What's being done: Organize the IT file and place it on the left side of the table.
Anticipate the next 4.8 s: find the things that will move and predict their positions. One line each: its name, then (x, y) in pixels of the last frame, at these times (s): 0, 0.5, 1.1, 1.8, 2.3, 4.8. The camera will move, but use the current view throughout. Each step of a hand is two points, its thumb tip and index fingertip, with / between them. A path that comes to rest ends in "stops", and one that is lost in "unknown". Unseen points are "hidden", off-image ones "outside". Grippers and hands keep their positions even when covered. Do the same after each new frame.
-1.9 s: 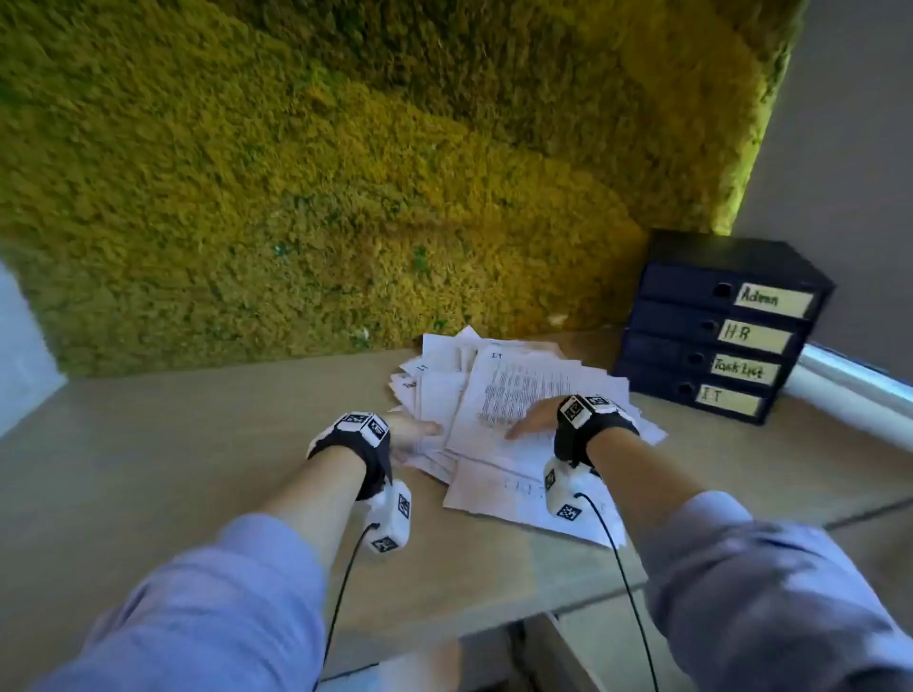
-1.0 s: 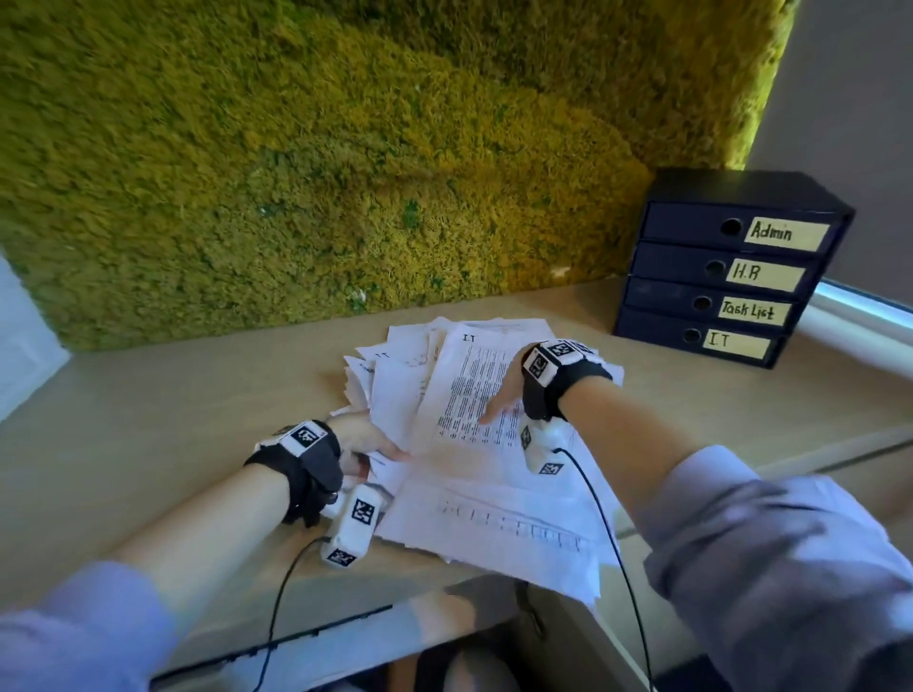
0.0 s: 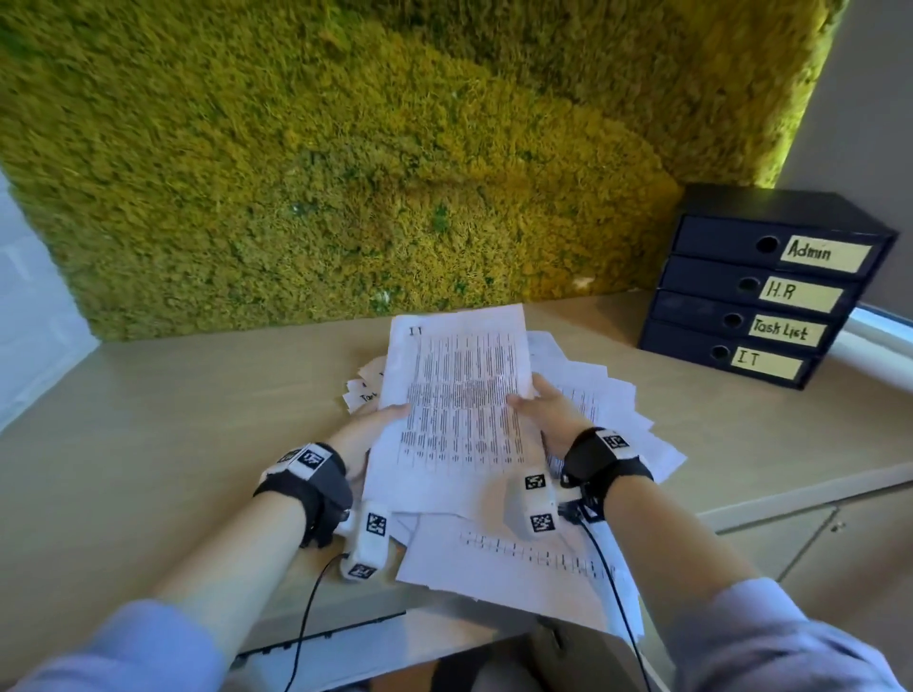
printed sheets headed IT: (459, 407) (444, 398) (440, 400) (439, 405) (455, 389) hidden
left hand: (414, 408)/(417, 405) (386, 429)/(387, 411) (366, 416)/(381, 404) (367, 417)/(382, 402) (361, 413)/(375, 401) unknown
right hand: (508, 400)/(506, 382) (510, 413)/(513, 375) (505, 411)/(504, 373) (504, 408)/(501, 382) (549, 405)/(542, 399) (589, 405)/(605, 360)

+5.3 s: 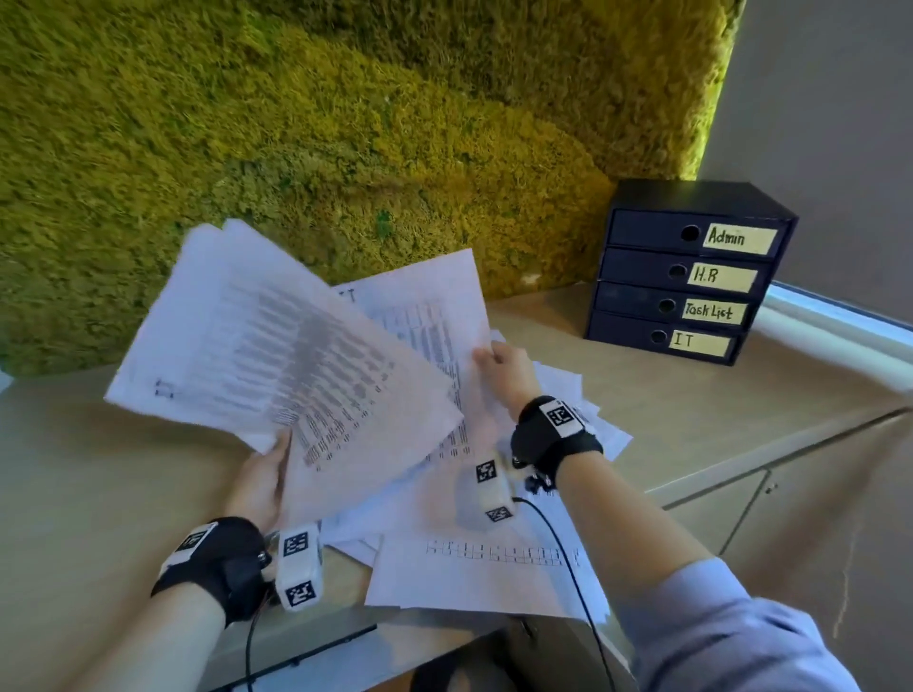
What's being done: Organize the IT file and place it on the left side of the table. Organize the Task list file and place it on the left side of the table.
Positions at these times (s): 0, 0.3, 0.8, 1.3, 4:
printed sheets headed IT: (278, 364) (242, 376) (176, 399) (326, 386) outside
right hand: (480, 355)/(481, 375) (503, 377)/(499, 377) (579, 366)/(578, 368) (470, 389)/(488, 387) (61, 465)/(67, 466)

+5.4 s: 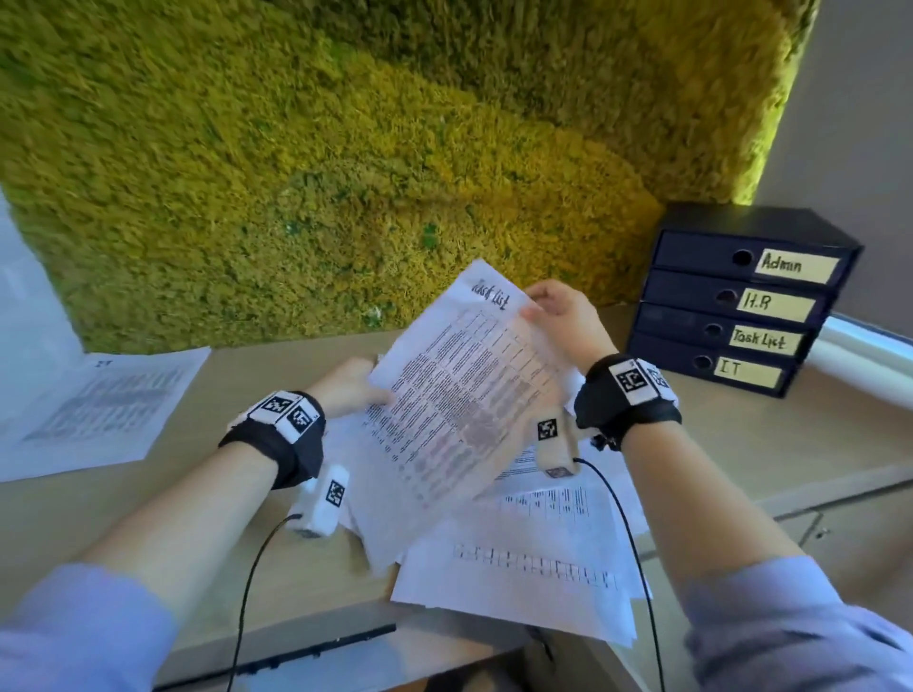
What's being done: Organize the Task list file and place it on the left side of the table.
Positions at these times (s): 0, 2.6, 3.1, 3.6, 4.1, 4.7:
single sheet headed Task List: (449, 407) (193, 384) (238, 402) stops
bunch of sheets headed Task List: hidden (498, 433) (450, 443) (455, 437) (359, 394) hidden
left hand: (396, 398)/(384, 391) (197, 433)/(224, 393) (280, 435)/(294, 416) (424, 429)/(409, 360) (334, 418)/(344, 417) unknown
right hand: (526, 310)/(523, 303) (291, 403)/(303, 408) (483, 418)/(505, 413) (530, 402)/(531, 390) (463, 454)/(464, 412) (388, 487)/(411, 484)

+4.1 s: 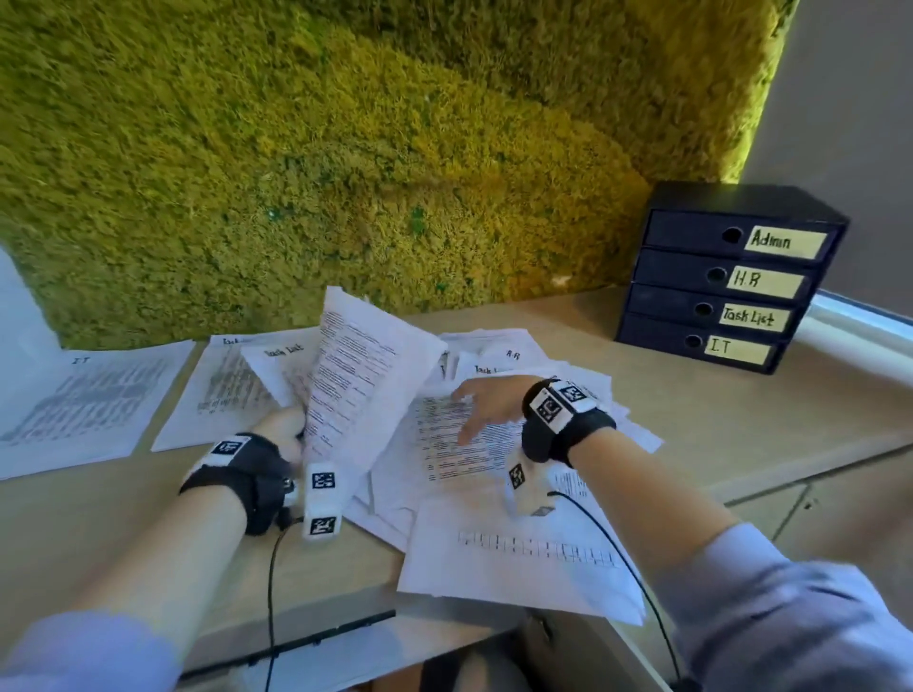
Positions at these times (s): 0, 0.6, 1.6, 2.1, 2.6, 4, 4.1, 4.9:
bunch of sheets headed Task List: (349, 382) hidden (382, 442) (319, 351) (399, 387) (303, 338) (325, 345) (338, 329)
right hand: (458, 439)/(457, 396) (383, 474)/(406, 470) (377, 458)/(384, 464) (427, 431)/(471, 391) (484, 425)/(476, 376) (415, 458)/(470, 416) (421, 454)/(468, 405) (386, 294)/(387, 271)

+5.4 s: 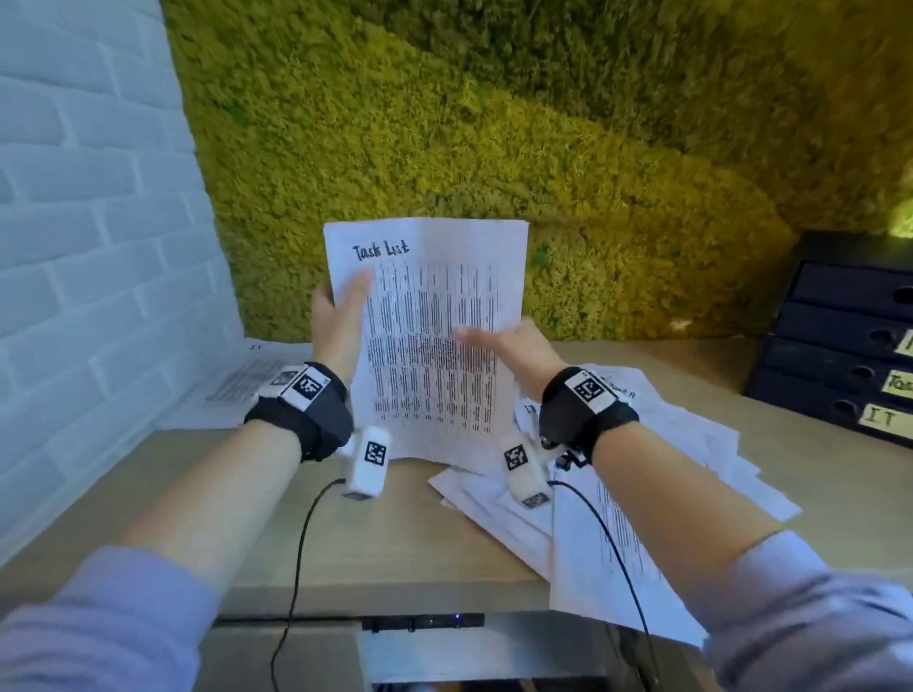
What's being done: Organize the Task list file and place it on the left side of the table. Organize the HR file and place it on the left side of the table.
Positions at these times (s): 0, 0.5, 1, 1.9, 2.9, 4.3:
bunch of sheets headed Task List: (431, 342) (350, 337) (179, 533) (187, 501) stops
bunch of sheets headed HR: (621, 528) (621, 528) (621, 528) (665, 522) (594, 449) (401, 396)
left hand: (367, 270)/(359, 274) (260, 336)/(261, 324) (104, 525)/(148, 478) (504, 459)/(504, 462) (515, 405)/(498, 394) (385, 431)/(383, 445)
right hand: (452, 332)/(471, 334) (358, 358)/(384, 369) (224, 535)/(230, 519) (542, 483)/(574, 471) (663, 415)/(681, 421) (569, 444)/(585, 428)

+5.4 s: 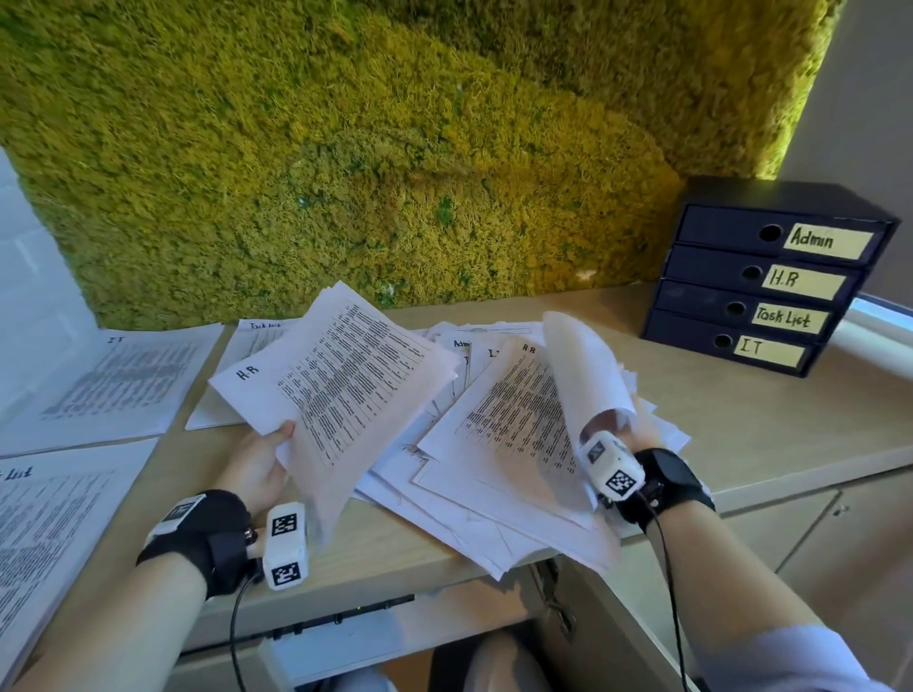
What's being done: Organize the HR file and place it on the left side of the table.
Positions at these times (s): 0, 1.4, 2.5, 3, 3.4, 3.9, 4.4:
bunch of sheets headed HR: (342, 388) (332, 384) (425, 420) (436, 398) (426, 385) (397, 359) (405, 364)
left hand: (296, 423)/(302, 409) (301, 437)/(305, 445) (382, 368)/(379, 400) (381, 409)/(378, 398) (366, 409)/(368, 407) (352, 409)/(358, 418) (357, 407)/(361, 405)
right hand: (606, 397)/(595, 411) (449, 422)/(476, 397) (431, 386)/(411, 365) (517, 400)/(539, 396) (525, 420)/(532, 402) (519, 437)/(536, 398) (546, 417)/(553, 426)

